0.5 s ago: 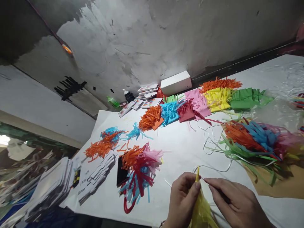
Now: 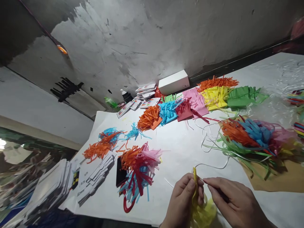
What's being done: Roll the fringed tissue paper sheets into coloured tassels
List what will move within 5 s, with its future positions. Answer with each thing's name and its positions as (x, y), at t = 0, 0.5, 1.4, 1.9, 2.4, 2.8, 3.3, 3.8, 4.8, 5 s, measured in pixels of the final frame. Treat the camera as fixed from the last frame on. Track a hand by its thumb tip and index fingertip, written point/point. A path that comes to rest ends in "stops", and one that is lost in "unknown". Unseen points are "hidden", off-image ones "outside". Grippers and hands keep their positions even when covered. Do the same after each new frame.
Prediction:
yellow tissue tassel: (203, 212) (202, 214) (206, 216) (202, 204) stops
pink tissue tassel: (151, 155) (151, 155) (151, 155) (151, 156) (150, 157) (192, 206) (195, 208) (195, 209) (195, 202) (195, 202)
dark red tissue tassel: (139, 170) (139, 170) (139, 170) (139, 170) (139, 170) (139, 170) (139, 170) (139, 170) (147, 161) (161, 160)
white ribbon: (214, 152) (212, 153) (209, 155) (205, 143) (206, 144) (211, 153) (212, 148) (211, 149) (208, 147) (208, 146)
metal needle: (200, 179) (202, 183) (200, 178) (212, 154) (204, 161) (203, 166) (201, 174) (202, 176) (213, 160) (209, 162)
left hand: (194, 179)/(202, 185) (195, 181)/(201, 186) (204, 194)/(208, 195) (162, 138)/(160, 138) (155, 140)/(158, 140) (199, 180)/(200, 173) (195, 174)/(195, 176) (196, 176)/(195, 179) (170, 153)/(172, 155) (165, 149)/(165, 150)
right hand: (212, 187)/(202, 184) (214, 193)/(205, 191) (202, 185)/(203, 188) (212, 164)/(214, 158) (206, 169)/(205, 166) (205, 183)/(196, 181) (209, 181)/(204, 185) (210, 183)/(205, 188) (215, 166)/(210, 167) (211, 169)/(207, 169)

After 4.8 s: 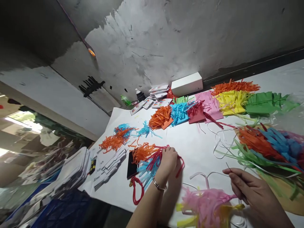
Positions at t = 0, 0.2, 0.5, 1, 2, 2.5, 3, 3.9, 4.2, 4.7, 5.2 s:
dark red tissue tassel: (159, 157) (173, 158) (190, 195) (211, 207) (216, 209) (213, 201) stops
blue tissue tassel: (148, 170) (148, 170) (148, 170) (148, 170) (148, 170) (146, 170) (200, 200) (203, 183) (202, 183) (202, 184) (190, 179)
metal needle: (228, 166) (223, 168) (211, 178) (212, 182) (224, 172) (229, 168) hidden hidden hidden hidden hidden
left hand: (181, 154)/(182, 155) (176, 149)/(177, 150) (185, 177)/(188, 172) (205, 184)/(202, 183) (215, 198)/(223, 197) (166, 160)/(171, 162) (196, 183)/(205, 175) (202, 190)/(206, 185) (201, 191)/(206, 188) (203, 193)/(207, 188) (209, 195)/(214, 194)
right hand: (231, 172)/(223, 173) (226, 176)/(219, 175) (224, 194)/(213, 183) (222, 194)/(211, 190) (216, 180)/(217, 192) (242, 171)/(233, 168) (218, 190)/(208, 183) (217, 195)/(215, 207) (216, 195)/(213, 207) (216, 197)/(214, 209) (209, 182)/(205, 188)

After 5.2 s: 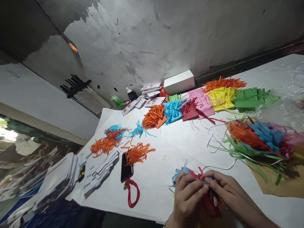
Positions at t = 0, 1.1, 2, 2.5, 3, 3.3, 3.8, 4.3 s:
blue tissue tassel: (185, 176) (188, 185) stops
orange tissue tassel: (138, 153) hidden outside outside outside outside outside outside
white ribbon: (216, 146) (214, 144) (223, 150) (227, 153) (233, 155) (233, 155) (232, 160) (229, 159)
metal needle: hidden (211, 159) hidden hidden hidden hidden outside outside
right hand: (204, 177)/(200, 183) (214, 166)/(212, 165) (214, 186)/(205, 182) (225, 203)/(219, 209) (236, 212)/(229, 216) (238, 219)/(226, 214) outside outside

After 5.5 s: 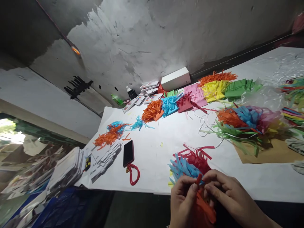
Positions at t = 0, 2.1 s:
yellow tissue tassel: (171, 180) (239, 141)
dark red tissue tassel: (197, 160) (222, 123)
blue tissue tassel: (184, 168) (221, 112)
orange tissue tassel: (203, 208) (244, 107)
white ribbon: (208, 130) (166, 136)
left hand: (197, 185)/(198, 185) (111, 147)/(104, 153)
right hand: (205, 184)/(201, 187) (261, 104)/(253, 106)

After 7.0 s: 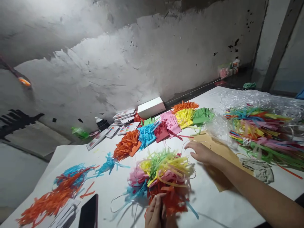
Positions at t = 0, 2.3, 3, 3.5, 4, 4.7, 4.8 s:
yellow tissue tassel: (172, 168) (195, 210) (187, 179) (201, 188) (214, 188) hidden hidden
pink tissue tassel: (138, 175) (183, 226) (175, 191) (191, 208) (210, 214) hidden hidden
dark red tissue tassel: (154, 189) (175, 220) (168, 169) (181, 194) (194, 197) (185, 192) (185, 192)
blue tissue tassel: (138, 192) (168, 197) (172, 190) (175, 184) (196, 208) outside outside
orange tissue tassel: hidden (165, 215) (160, 163) (166, 192) (181, 195) (219, 225) outside
bunch of strung multicoloured tassels: (159, 168) (197, 183) (187, 154) (209, 175) (233, 188) (213, 177) (215, 176)
white ribbon: hidden (120, 213) (133, 220) outside outside (143, 219) (143, 217)
right hand: (183, 155)/(180, 149) (212, 159)/(215, 163) (216, 148)/(214, 149) (226, 160)/(226, 162) (217, 135)/(224, 144) (227, 214)/(237, 216) (232, 215)/(239, 220)

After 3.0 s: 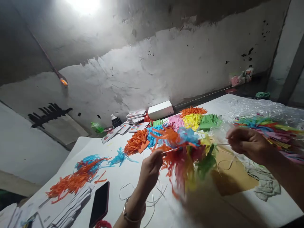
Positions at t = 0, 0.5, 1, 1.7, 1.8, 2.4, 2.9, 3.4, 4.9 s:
yellow tissue tassel: (191, 172) (202, 181) (214, 184) hidden hidden hidden hidden hidden hidden
pink tissue tassel: (181, 177) (192, 191) (208, 200) hidden hidden hidden hidden hidden hidden
dark red tissue tassel: (175, 162) (184, 184) (196, 189) (187, 186) stops
blue tissue tassel: (179, 173) (182, 167) (197, 185) (199, 204) (199, 204) (199, 204) (199, 204) (199, 204) hidden
orange tissue tassel: (169, 155) (173, 178) (184, 183) (217, 218) (222, 223) stops
bunch of strung multicoloured tassels: (192, 151) (210, 169) (231, 183) (215, 176) (216, 175) (221, 172) (221, 172) (222, 172) (221, 170)
white ribbon: (145, 196) (141, 203) (146, 208) (150, 201) (151, 200) (153, 191) (154, 192) (157, 192) (153, 192)
left hand: (164, 157)/(168, 159) (164, 158)/(168, 161) (173, 150)/(175, 157) (220, 213)/(224, 212) (221, 207)/(225, 204) (215, 191)/(211, 192) (221, 196)/(222, 192) (240, 210)/(238, 205) (221, 185)/(226, 190)
right hand: (219, 149)/(217, 151) (227, 160)/(228, 163) (221, 138)/(227, 147) (226, 211)/(236, 216) (230, 213)/(237, 220) (255, 209)/(257, 220) (257, 215)/(263, 225) (258, 215)/(256, 223) (271, 196)/(256, 188)

